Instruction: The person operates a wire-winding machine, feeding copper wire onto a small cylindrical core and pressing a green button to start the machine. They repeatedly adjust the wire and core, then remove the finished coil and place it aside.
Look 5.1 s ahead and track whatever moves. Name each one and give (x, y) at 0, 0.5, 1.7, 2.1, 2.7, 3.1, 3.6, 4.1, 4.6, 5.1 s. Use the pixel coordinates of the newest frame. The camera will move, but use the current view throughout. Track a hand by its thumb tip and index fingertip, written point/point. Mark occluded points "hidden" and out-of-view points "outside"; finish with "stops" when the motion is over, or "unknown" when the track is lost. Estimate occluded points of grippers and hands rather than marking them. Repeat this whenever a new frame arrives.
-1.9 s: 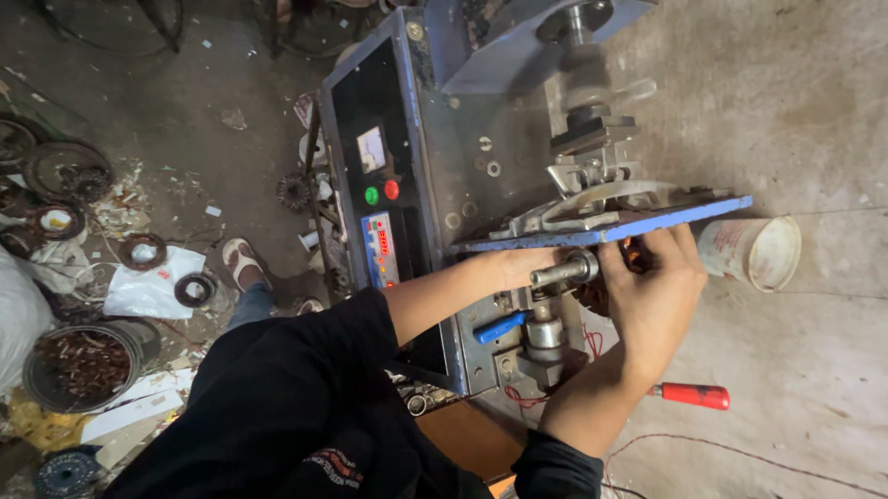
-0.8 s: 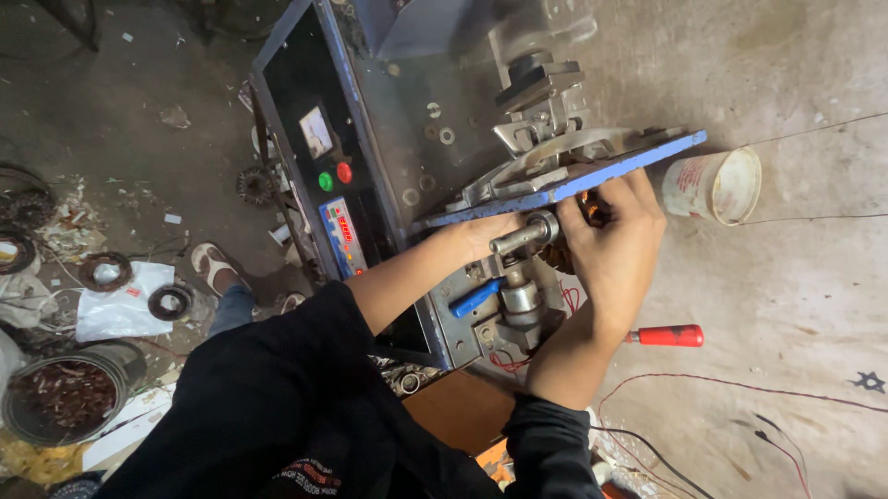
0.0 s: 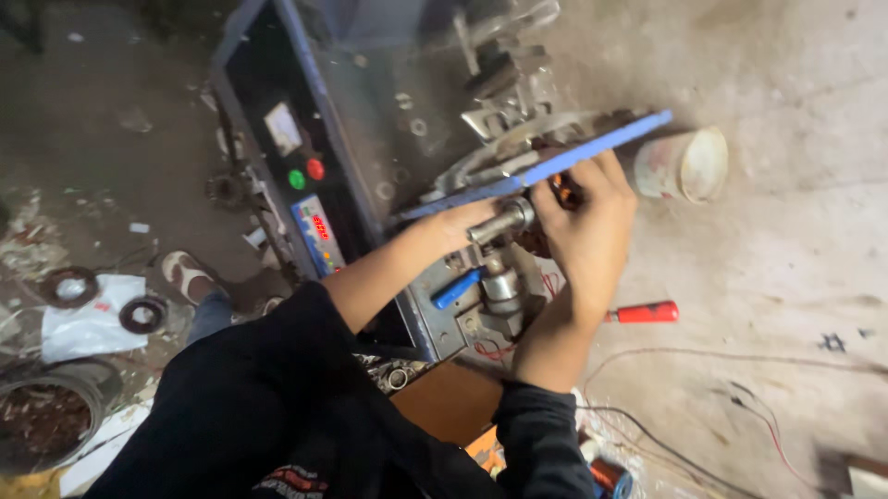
stator core with copper windings: (549, 205) (550, 213) (568, 215) (570, 218) (570, 215) (556, 211) (561, 215) (545, 235) (543, 231) (550, 216)
perforated metal winding arm: (511, 28) hidden (504, 65) (494, 62) (438, 52) stops
left hand: (510, 188)/(522, 182) (515, 223)/(525, 216) (469, 61)/(493, 63) (470, 79)/(483, 70) (413, 150)/(383, 96) (511, 241)/(500, 189) (534, 253)/(524, 189) (513, 270)/(518, 214) (508, 272)/(502, 202) (501, 184)/(518, 180)
right hand: (541, 178)/(550, 157) (541, 183)/(551, 156) (547, 194)/(558, 167) (556, 197)/(570, 166) (558, 194)/(571, 164) (553, 197)/(567, 170) (554, 201)/(577, 171) (531, 231)/(574, 222) (526, 219)/(538, 210) (551, 203)/(563, 183)

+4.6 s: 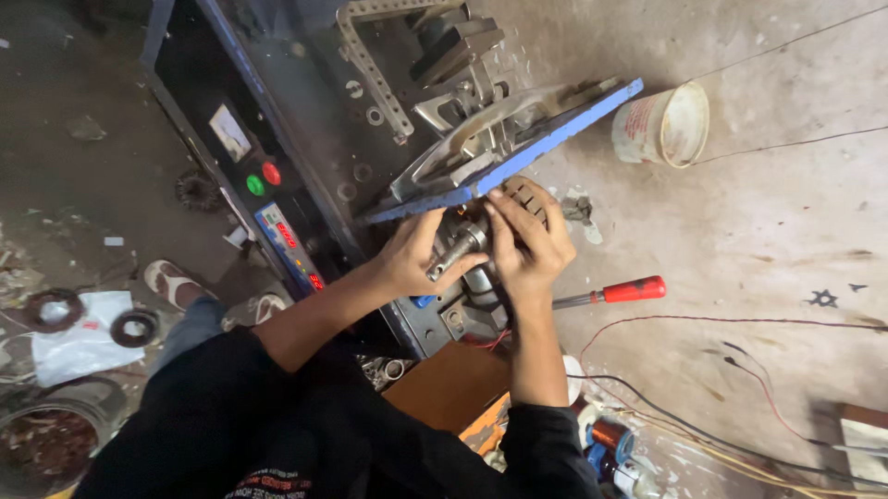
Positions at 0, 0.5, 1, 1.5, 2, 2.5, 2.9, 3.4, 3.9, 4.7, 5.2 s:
stator core with copper windings: (511, 215) (516, 195) (512, 184) (514, 183) (508, 184) (513, 185) (509, 192) (518, 185) stops
left hand: (481, 262)/(462, 190) (461, 165)/(479, 157) (444, 147)/(466, 142) (457, 152)/(479, 143) (264, 216)/(236, 198) (239, 197)/(244, 188) (377, 245)/(410, 237) (469, 152)/(485, 145) (471, 162)/(486, 159) (473, 166)/(487, 150) (469, 164)/(488, 146)
right hand: (490, 204)/(501, 195) (513, 186)/(522, 164) (489, 158)/(503, 143) (491, 160)/(500, 139) (489, 156)/(498, 136) (492, 158)/(499, 132) (485, 162)/(492, 136) (488, 165)/(494, 140) (491, 165)/(493, 133) stops

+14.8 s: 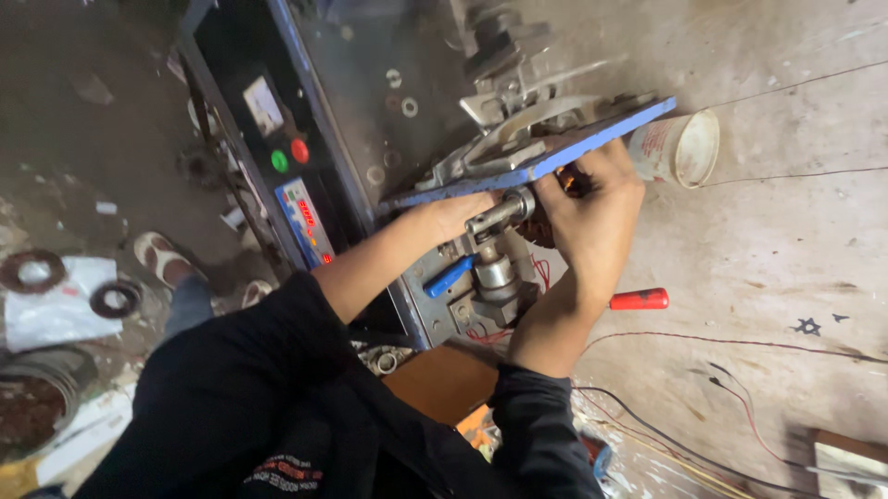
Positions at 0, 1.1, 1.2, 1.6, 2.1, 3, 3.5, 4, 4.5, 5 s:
stator core with copper windings: (558, 198) (589, 206) (592, 204) (589, 204) (580, 205) (579, 202) (563, 194) (559, 217) (549, 211) (571, 244)
perforated metal winding arm: (555, 76) (608, 20) (641, 36) (665, 5) (633, 17) (595, 15) stops
left hand: (506, 169)/(523, 160) outside outside (479, 48)/(494, 53) outside (460, 222)/(465, 213) (531, 242)/(522, 175) (531, 250)/(543, 190) (526, 254)/(541, 193) (536, 265)/(566, 190)
right hand: (540, 170)/(551, 144) (572, 190)/(583, 161) (574, 190)/(584, 158) (573, 182)/(585, 147) (566, 182)/(581, 147) (568, 182)/(583, 150) (567, 180)/(580, 151) (560, 209)/(592, 195) (541, 206)/(557, 193) (573, 245)/(587, 236)

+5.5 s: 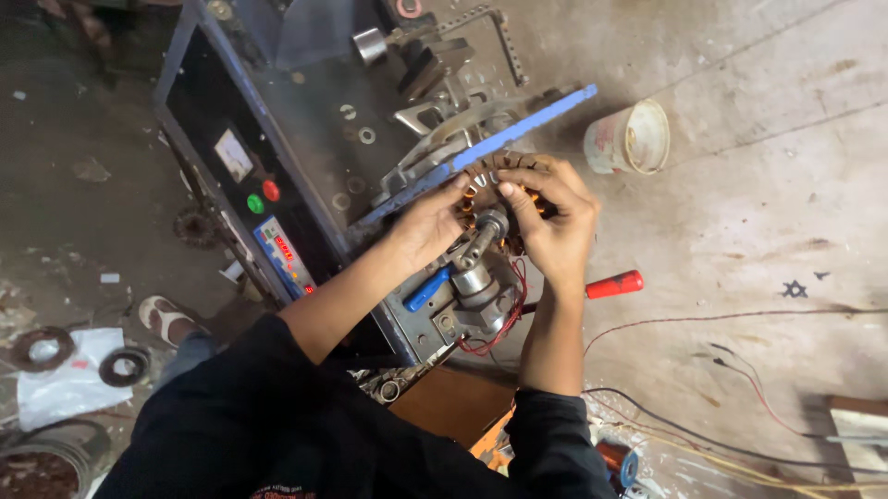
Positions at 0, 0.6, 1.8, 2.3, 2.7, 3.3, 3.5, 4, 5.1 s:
stator core with copper windings: (505, 194) (496, 191) (495, 180) (499, 188) (500, 186) (502, 184) (504, 184) (497, 187) (521, 207)
left hand: (460, 178)/(477, 172) (448, 164)/(463, 160) (264, 277)/(255, 234) (382, 248)/(401, 228) (461, 170)/(477, 164) (471, 167)/(484, 163) (470, 169)/(476, 161) (470, 163)/(477, 152) (494, 198)/(509, 202)
right hand: (503, 186)/(508, 169) (483, 157)/(492, 144) (480, 158)/(488, 136) (478, 160)/(482, 137) (476, 158)/(481, 138) (475, 158)/(480, 136) (477, 161)/(488, 142) (473, 167)/(480, 142) (485, 179)/(489, 152)

